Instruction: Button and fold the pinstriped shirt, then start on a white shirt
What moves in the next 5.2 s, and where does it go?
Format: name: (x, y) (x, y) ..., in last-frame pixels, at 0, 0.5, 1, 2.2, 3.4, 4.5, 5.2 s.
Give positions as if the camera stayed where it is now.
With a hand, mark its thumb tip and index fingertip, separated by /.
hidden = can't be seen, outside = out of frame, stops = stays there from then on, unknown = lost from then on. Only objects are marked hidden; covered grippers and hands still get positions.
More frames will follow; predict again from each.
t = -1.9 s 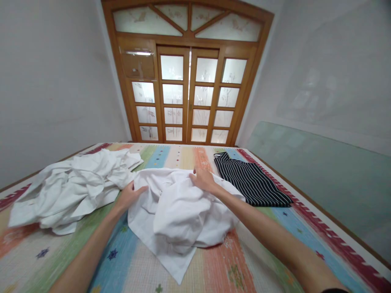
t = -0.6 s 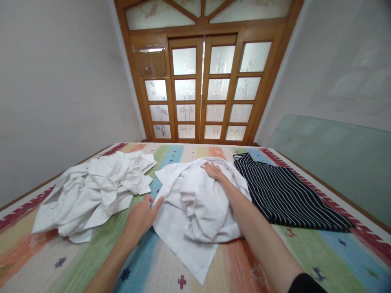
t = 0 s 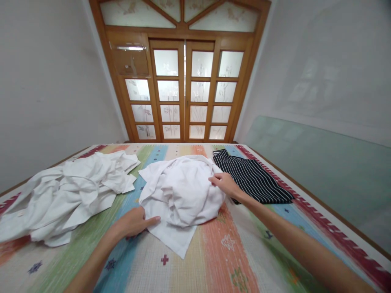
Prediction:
white button-up shirt: (182, 194) (184, 189) (182, 192) (203, 213) (201, 207) (196, 200) (196, 204)
left hand: (161, 217)/(142, 231) (161, 199)/(159, 202) (86, 187)/(93, 182) (195, 195)/(189, 207) (144, 174)/(135, 176) (133, 156)/(131, 151) (184, 200)/(183, 189)
right hand: (210, 179)/(213, 187) (211, 201)/(213, 206) (262, 166)/(262, 165) (178, 176)/(179, 172) (213, 168)/(213, 171) (209, 170)/(209, 173) (205, 164)/(203, 168)

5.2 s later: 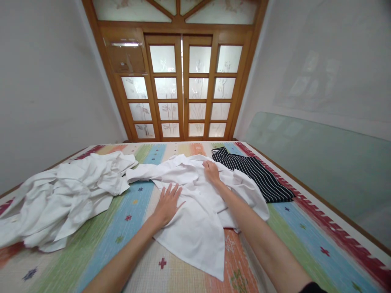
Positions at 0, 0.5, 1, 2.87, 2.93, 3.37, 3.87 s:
white button-up shirt: (194, 203) (197, 209) (200, 211) (192, 207) stops
left hand: (182, 200)/(182, 189) (190, 215)/(183, 198) (188, 199)/(182, 204) (183, 178)/(182, 172) (183, 178)/(182, 172) (182, 167)/(181, 163) (187, 176)/(186, 175)
right hand: (204, 163)/(202, 167) (174, 163)/(181, 159) (188, 163)/(188, 166) (198, 163)/(199, 165) (195, 160)/(197, 164) (197, 162)/(193, 166) (249, 208)/(243, 202)

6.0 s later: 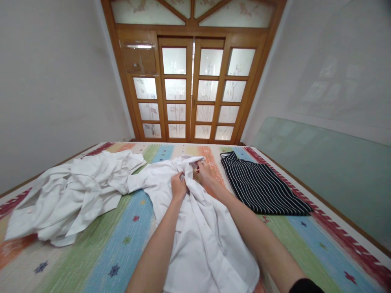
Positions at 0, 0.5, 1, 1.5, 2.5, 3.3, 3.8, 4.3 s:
left hand: (183, 178)/(184, 172) (181, 178)/(183, 172) (182, 178)/(181, 171) (181, 179)/(182, 172) (190, 181)/(193, 177) (191, 182)/(193, 172) (184, 193)/(189, 190) (159, 269)/(163, 251)
right hand: (196, 162)/(193, 165) (215, 152)/(218, 156) (207, 174)/(202, 177) (208, 172)/(207, 168) (223, 166)/(226, 160) (275, 151)/(272, 153) (263, 242)/(242, 226) (249, 247)/(247, 250)

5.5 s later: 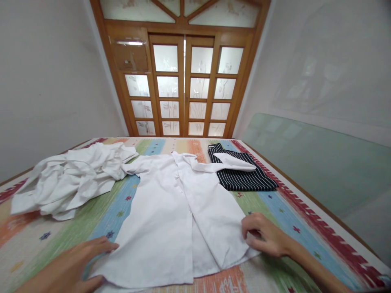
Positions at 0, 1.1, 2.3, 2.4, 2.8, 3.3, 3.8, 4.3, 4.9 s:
white button-up shirt: (182, 205) (178, 202) (180, 195) (180, 195) (182, 197) (183, 197) stops
right hand: (247, 238)/(248, 240) (184, 168)/(185, 162) (185, 168)/(185, 168) (186, 168)/(185, 168) (187, 167)/(188, 166) (204, 164)/(205, 163) (208, 157)/(207, 158) (208, 147)/(210, 151) (231, 171)/(228, 167)

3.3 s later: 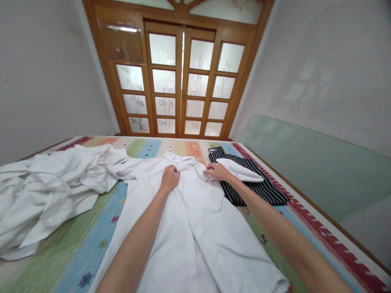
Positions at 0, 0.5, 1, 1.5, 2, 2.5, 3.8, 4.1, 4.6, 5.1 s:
right hand: (206, 172)/(207, 170) (210, 163)/(209, 164) (210, 152)/(212, 156) (236, 180)/(232, 175) (250, 158)/(250, 162) (257, 169)/(258, 169) (232, 177)/(232, 178) (231, 181)/(229, 180) (231, 163)/(234, 165) (237, 158)/(236, 158)

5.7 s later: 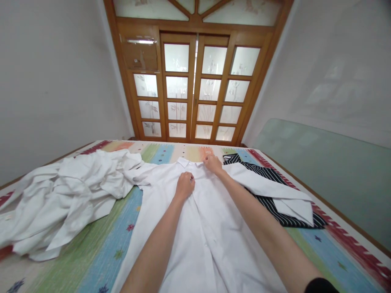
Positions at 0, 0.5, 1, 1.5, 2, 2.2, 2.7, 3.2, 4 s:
left hand: (192, 180)/(195, 180) (193, 180)/(194, 180) (192, 179)/(195, 177) (192, 179)/(194, 178) (192, 179)/(194, 179) (192, 180)/(194, 178) (192, 180)/(194, 178) (193, 180)/(195, 178) (186, 181)/(190, 172)
right hand: (204, 161)/(205, 160) (204, 166)/(203, 164) (197, 161)/(195, 159) (181, 161)/(179, 154) (183, 162)/(180, 157) (185, 162)/(181, 158) (199, 160)/(196, 159) (197, 161)/(195, 160) (192, 165)/(193, 161)

